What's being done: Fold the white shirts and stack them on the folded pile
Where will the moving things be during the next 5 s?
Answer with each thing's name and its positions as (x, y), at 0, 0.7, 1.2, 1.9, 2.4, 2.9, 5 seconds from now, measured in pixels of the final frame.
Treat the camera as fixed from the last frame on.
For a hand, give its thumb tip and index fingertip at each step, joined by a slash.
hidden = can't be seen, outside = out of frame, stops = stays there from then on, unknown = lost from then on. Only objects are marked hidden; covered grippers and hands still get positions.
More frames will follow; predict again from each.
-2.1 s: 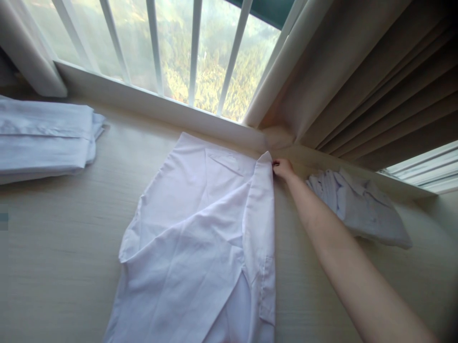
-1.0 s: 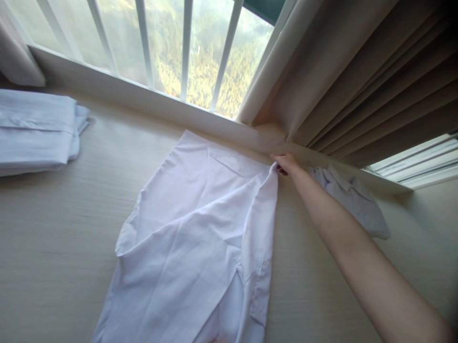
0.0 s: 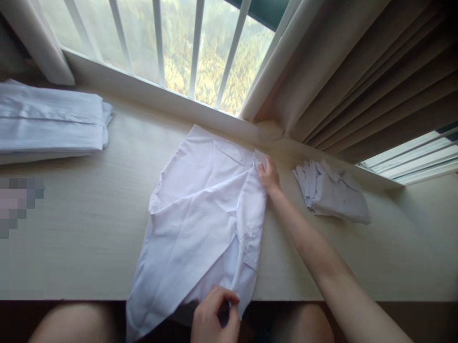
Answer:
white shirt: (204, 219) (219, 229) (224, 248) (221, 240) (216, 245) (215, 266) (231, 225)
right hand: (262, 164)/(264, 160) outside/(231, 318) outside/(238, 342) outside/(220, 342) outside (258, 270)/(256, 242) (286, 254)/(284, 235)

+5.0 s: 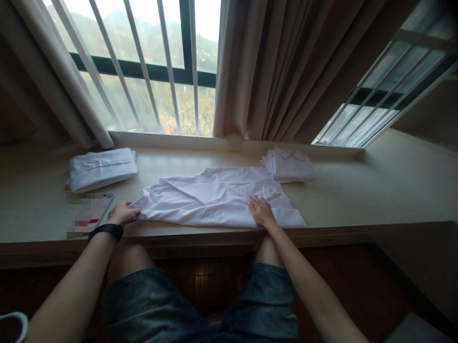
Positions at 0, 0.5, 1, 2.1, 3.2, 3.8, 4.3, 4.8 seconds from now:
white shirt: (215, 198) (207, 200) (208, 200) (208, 199) (207, 201) (207, 200) (205, 201) (205, 203)
right hand: (250, 205)/(250, 197) (262, 208)/(260, 200) (281, 211)/(283, 210) (275, 193)/(277, 190) (252, 206)/(250, 199) (247, 207)/(244, 198) (262, 212)/(259, 202) (275, 216)/(272, 206)

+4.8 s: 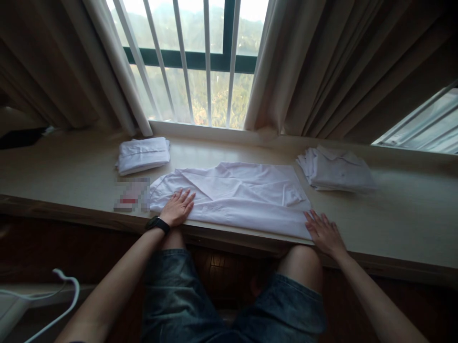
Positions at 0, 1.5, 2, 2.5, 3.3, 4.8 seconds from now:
white shirt: (229, 198) (227, 196) (221, 198) (222, 204) (223, 203) (224, 201)
right hand: (307, 226)/(305, 213) (291, 216)/(291, 206) (291, 180)/(287, 167) (283, 174)/(275, 164) (315, 189)/(308, 186) (308, 212)/(304, 203)

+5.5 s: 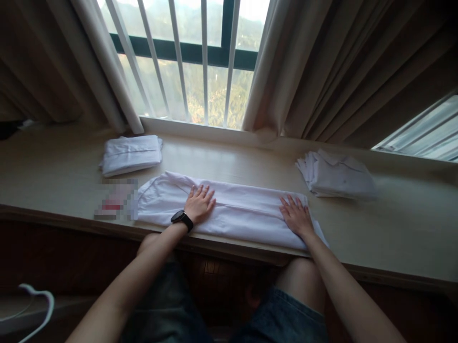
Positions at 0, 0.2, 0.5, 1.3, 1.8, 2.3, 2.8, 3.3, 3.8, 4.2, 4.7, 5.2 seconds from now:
left hand: (215, 202)/(216, 192) (189, 190)/(192, 180) (182, 180)/(182, 176) (177, 186)/(176, 180) (167, 186)/(170, 181) (167, 179)/(171, 180) (188, 182)/(191, 175) (196, 188)/(195, 179) (220, 211)/(223, 200) (219, 213)/(222, 201) (218, 214)/(224, 203) (218, 212)/(217, 200)

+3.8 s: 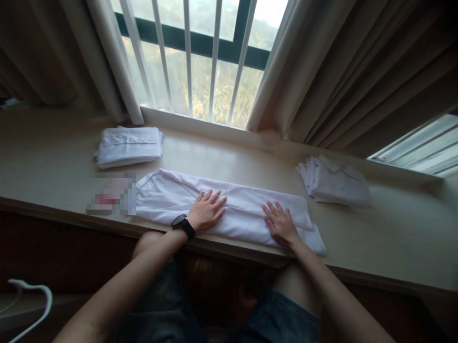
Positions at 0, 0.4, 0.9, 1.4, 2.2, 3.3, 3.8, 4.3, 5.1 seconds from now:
white shirt: (225, 211) (223, 209) (227, 212) (228, 213) (226, 212) (214, 205) (213, 207) (215, 207) (223, 211)
left hand: (223, 211)/(227, 199) (223, 212)/(225, 200) (221, 213)/(228, 202) (221, 212)/(220, 199) (219, 211)/(220, 199) (218, 209)/(214, 200) (216, 210)/(210, 210) (221, 213)/(224, 201) (177, 189)/(177, 179)
right hand: (267, 218)/(262, 206) (294, 215)/(291, 206) (305, 217)/(306, 213) (292, 209)/(293, 201) (291, 209)/(290, 200) (317, 233)/(318, 231) (315, 228)/(310, 224) (307, 227)/(304, 215) (296, 230)/(294, 219)

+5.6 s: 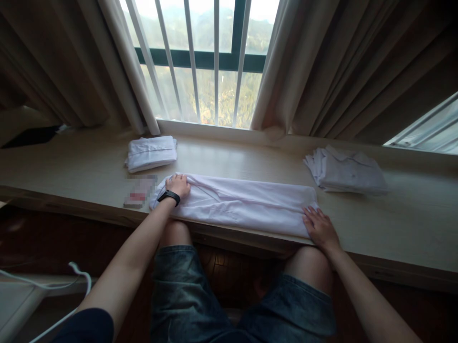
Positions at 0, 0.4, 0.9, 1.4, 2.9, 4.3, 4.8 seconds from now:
white shirt: (235, 204) (249, 209) (251, 209) (249, 209) (244, 208) (237, 208) (238, 205)
left hand: (190, 183)/(189, 176) (205, 198)/(207, 188) (206, 215)/(202, 216) (193, 213)/(192, 216) (226, 218)/(230, 208) (223, 220)/(224, 221) (229, 207)/(229, 207)
right hand: (305, 218)/(303, 209) (328, 227)/(325, 217) (252, 213)/(245, 209) (231, 207)/(230, 206) (233, 202)/(229, 196) (253, 219)/(250, 218) (246, 203)/(245, 201)

